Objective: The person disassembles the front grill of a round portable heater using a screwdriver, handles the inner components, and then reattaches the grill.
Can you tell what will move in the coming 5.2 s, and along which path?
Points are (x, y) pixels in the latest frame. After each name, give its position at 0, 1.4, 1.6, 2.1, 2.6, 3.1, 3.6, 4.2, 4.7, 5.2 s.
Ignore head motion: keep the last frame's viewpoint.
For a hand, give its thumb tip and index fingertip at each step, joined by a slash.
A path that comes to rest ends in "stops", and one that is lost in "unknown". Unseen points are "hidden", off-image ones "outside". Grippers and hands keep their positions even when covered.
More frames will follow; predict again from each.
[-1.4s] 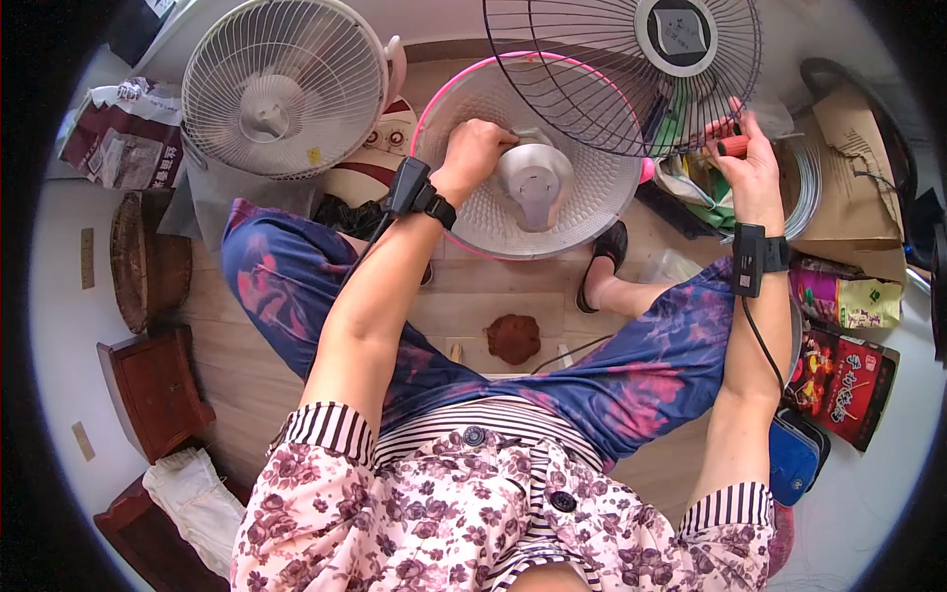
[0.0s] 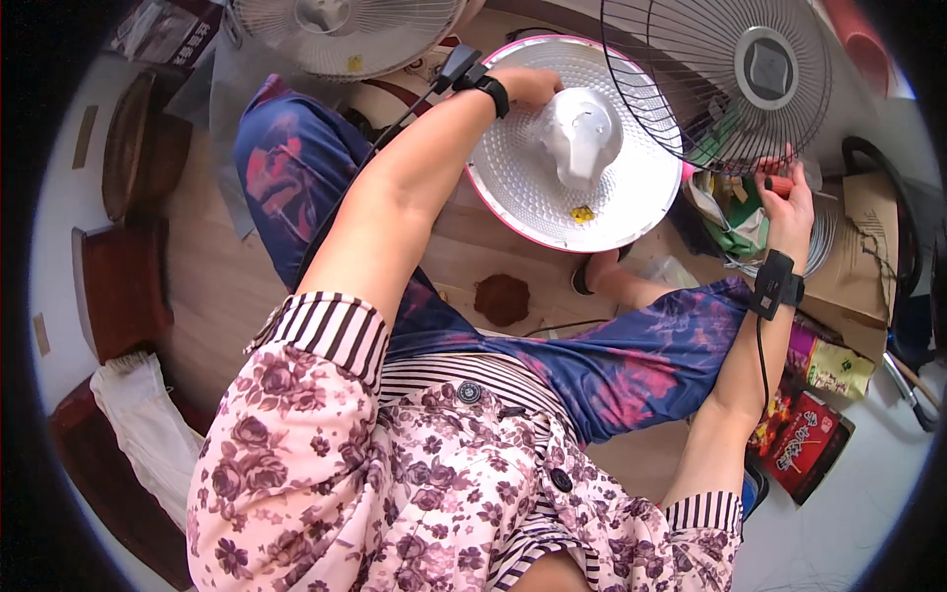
pink round heater with silver reflector: (574, 144) (586, 144) (588, 145) (577, 147) (583, 150) (574, 126) stops
round black wire grill: (735, 68) (734, 49) (735, 53) (718, 63) (716, 119) (725, 111) (735, 141) (745, 183) (703, 126) (767, 52)
red and black screwdriver: (780, 184) (788, 176) (787, 178) (769, 174) (789, 189) (791, 198) (795, 201) (803, 207) (797, 209) (780, 179)
left hand: (557, 106)/(563, 97) (561, 119)/(555, 114) (561, 120)/(556, 123) (538, 104)/(536, 107) (521, 241)/(513, 212) (507, 190)/(508, 185) (506, 180)/(511, 173) (533, 218)/(522, 221) (518, 210)/(510, 219) (503, 212)/(506, 210)
right hand: (775, 167)/(778, 151) (774, 160)/(780, 135) (772, 166)/(780, 139) (752, 172)/(771, 135) (798, 178)/(784, 181) (818, 186)/(809, 176) (798, 187)/(803, 176) (800, 202)/(811, 190) (820, 184)/(806, 169) (810, 161)/(800, 148)

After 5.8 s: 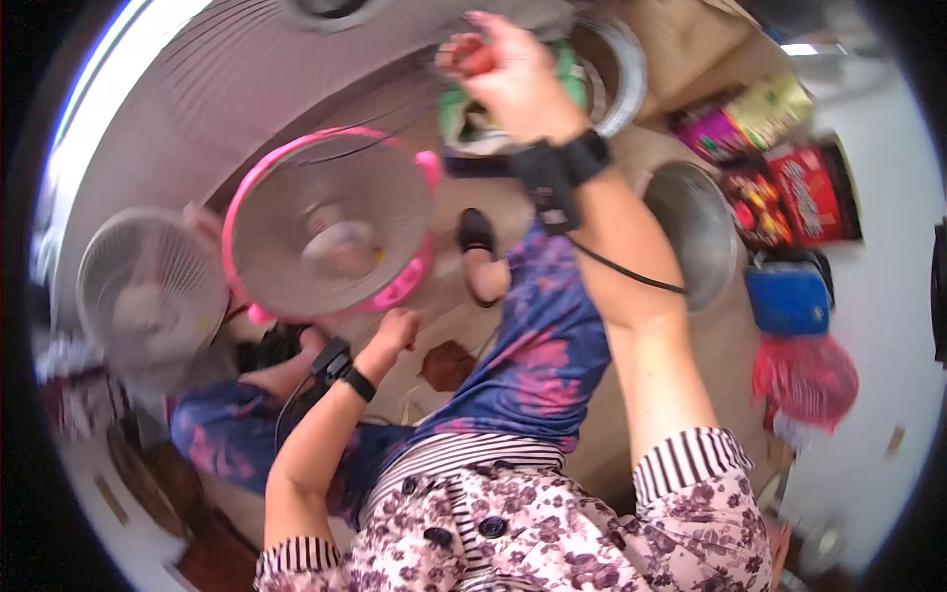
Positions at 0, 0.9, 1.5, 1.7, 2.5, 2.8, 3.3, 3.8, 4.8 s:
pink round heater with silver reflector: (330, 229) (342, 236) stops
round black wire grill: (326, 44) (343, 47) (312, 185) (317, 223) (322, 246) (318, 249) (321, 247) (322, 247) (335, 237)
red and black screwdriver: (479, 61) (514, 79) (468, 126) (458, 158) (456, 183) (457, 186) (455, 188) (456, 192) (447, 194)
left hand: (418, 312)/(414, 322) (259, 204)/(254, 206) (207, 218)/(214, 220) (190, 234)/(194, 234) (231, 218)/(231, 223) (228, 213)/(229, 217) (233, 211)/(235, 214) (232, 214)/(234, 216) (352, 286)/(343, 278)
right hand: (476, 20)/(469, 23) (509, 39)/(493, 42) (437, 86)/(428, 103) (424, 119)/(418, 134) (425, 148)/(423, 162) (428, 152)/(423, 165) (427, 153)/(422, 166) (431, 154)/(424, 169) (419, 156)/(415, 172)

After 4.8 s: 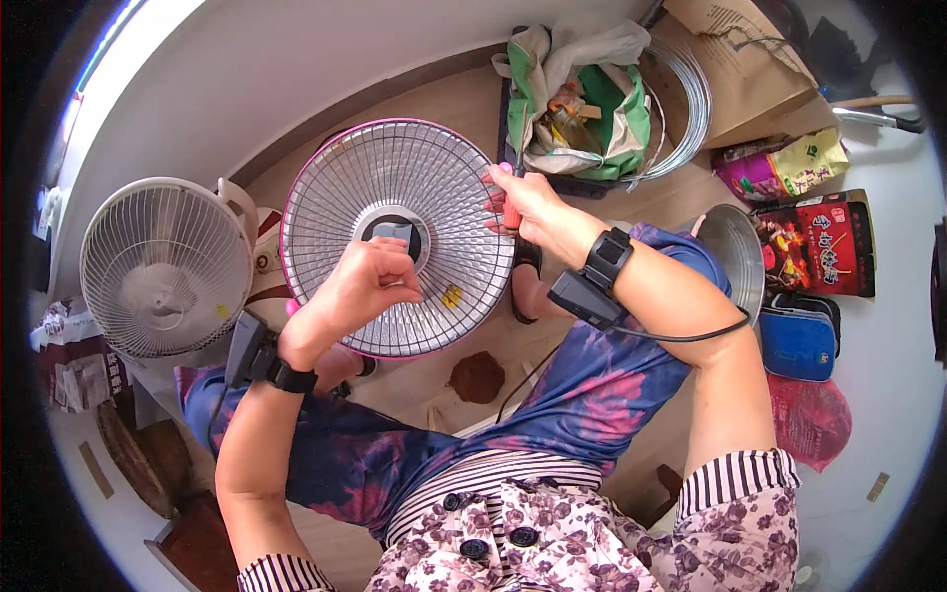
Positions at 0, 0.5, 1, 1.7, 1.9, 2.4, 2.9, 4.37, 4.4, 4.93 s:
red and black screwdriver: (513, 207) (514, 205) (521, 173) (514, 102) (433, 171) (425, 189) (404, 192) (416, 180) stops
small metal screw: (425, 299) (426, 295) (423, 290) (418, 284) (412, 273) (396, 237) (372, 232) (380, 213) stops
left hand: (416, 296)/(408, 286) (418, 288)/(408, 281) (419, 283)/(408, 275) (410, 286)/(406, 273) (406, 271)/(399, 268) (395, 243)/(383, 242) (386, 244)/(371, 243) (339, 222)/(360, 201) (340, 222)/(361, 201) (346, 200)/(359, 188)
right hand: (490, 164)/(482, 179) (485, 167)/(479, 183) (490, 161)/(488, 177) (488, 89)/(489, 116) (411, 174)/(425, 197) (390, 219)/(403, 215) (371, 228)/(384, 225) (383, 203)/(391, 208) stops

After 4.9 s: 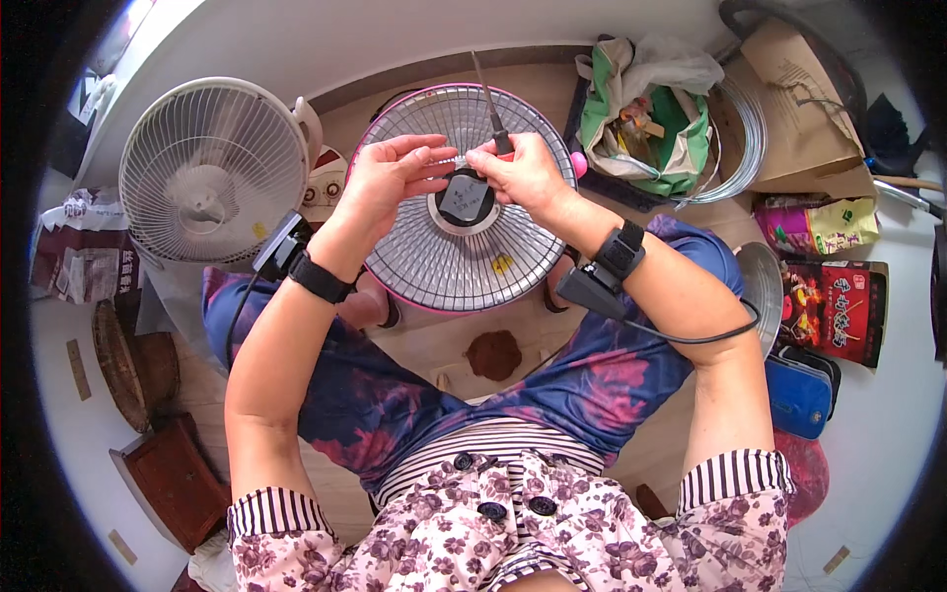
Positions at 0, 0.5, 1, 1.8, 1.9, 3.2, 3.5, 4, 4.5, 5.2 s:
red and black screwdriver: (502, 141) (493, 137) (492, 140) (495, 142) (495, 141) (497, 139) (499, 138) (493, 132) (464, 168) (456, 171)
small metal screw: (460, 160) (457, 161) (457, 163) (465, 162) (464, 162) (460, 158) (460, 157) (423, 128) (387, 118) (392, 121)
left hand: (432, 142)/(443, 136) (448, 142)/(457, 136) (452, 147)/(461, 143) (461, 155)/(466, 145) (461, 154)/(466, 144) (453, 152)/(455, 147) (454, 154)/(456, 148) (420, 130)/(422, 120) (382, 117)/(383, 108) (392, 121)/(385, 99)
right hand: (470, 151)/(476, 161) (461, 151)/(472, 158) (463, 156)/(474, 164) (464, 157)/(472, 162) (465, 156)/(471, 162) (466, 148)/(470, 159) (463, 148)/(471, 153) (473, 135)/(477, 148) (457, 172)/(457, 180) (451, 179)/(444, 186)

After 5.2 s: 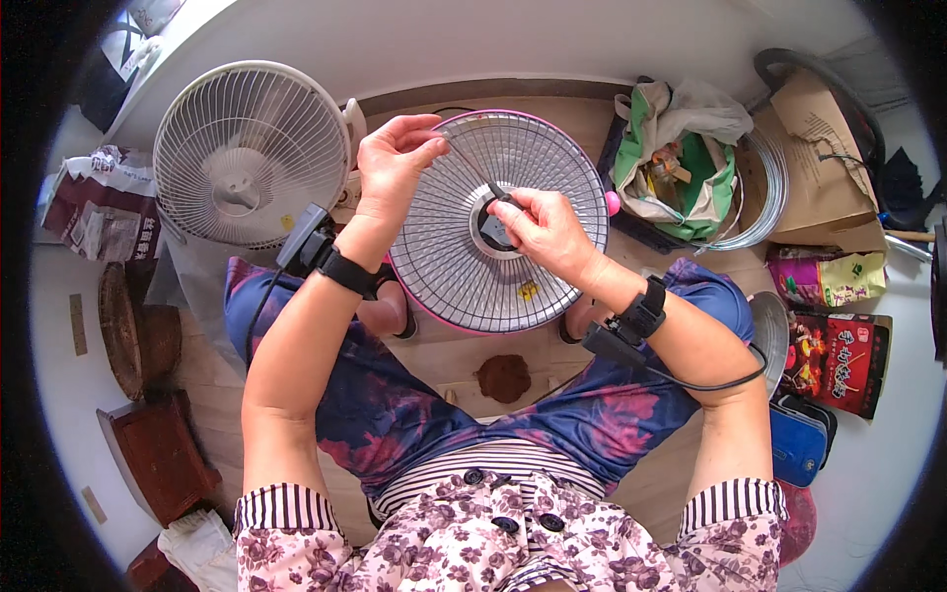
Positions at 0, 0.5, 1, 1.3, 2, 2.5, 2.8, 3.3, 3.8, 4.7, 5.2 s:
red and black screwdriver: (502, 195) (499, 194) (501, 194) (504, 198) (509, 197) (510, 194) (519, 180) (523, 171) (525, 178) (522, 183) (517, 193)
small metal screw: (445, 138) (447, 137) (450, 138) (448, 141) (451, 142) (448, 142) (452, 142) (455, 145) stops
left hand: (446, 137)/(441, 115) (446, 137)/(449, 123) (447, 138)/(450, 127) (445, 140)/(449, 130) (447, 143)/(450, 130) (445, 147)/(447, 131) (450, 151)/(448, 130) (454, 156)/(453, 137) stops
right hand: (497, 202)/(487, 207) (496, 202)/(488, 214) (497, 203)/(490, 215) (498, 210)/(491, 208) (502, 210)/(496, 199) (506, 208)/(504, 173) (518, 206)/(495, 163) (518, 175)/(507, 158) (515, 177)/(504, 159) (510, 186)/(508, 162) (505, 194)/(502, 167)

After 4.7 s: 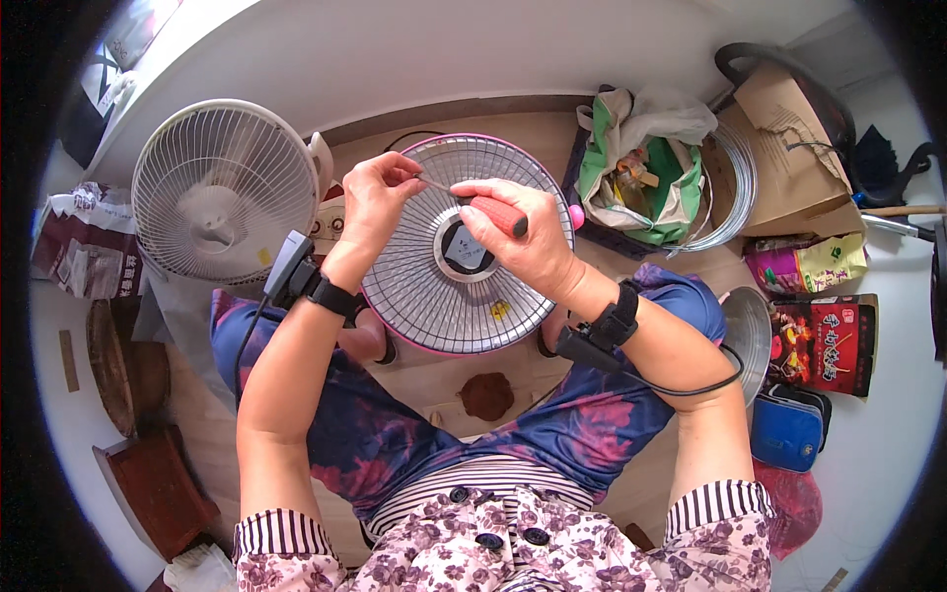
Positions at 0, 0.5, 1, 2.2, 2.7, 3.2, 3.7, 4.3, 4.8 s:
red and black screwdriver: (481, 209) (476, 219) (474, 219) (484, 112) (492, 115) stops
small metal screw: (423, 178) (423, 179) (422, 174) (435, 132) (440, 134) (439, 130) (444, 132) (442, 128) (437, 126)
left hand: (420, 180)/(418, 168) (417, 181)/(419, 169) (413, 177)/(416, 164) (431, 135)/(434, 121) (437, 136)/(441, 123) (433, 131)/(440, 120) (437, 129)/(445, 120) (432, 124)/(442, 118) (430, 126)/(432, 113)
right hand: (469, 213)/(466, 189) (464, 221)/(460, 195) (461, 224)/(457, 195) (477, 96)/(476, 115) (484, 97)/(481, 114) stops

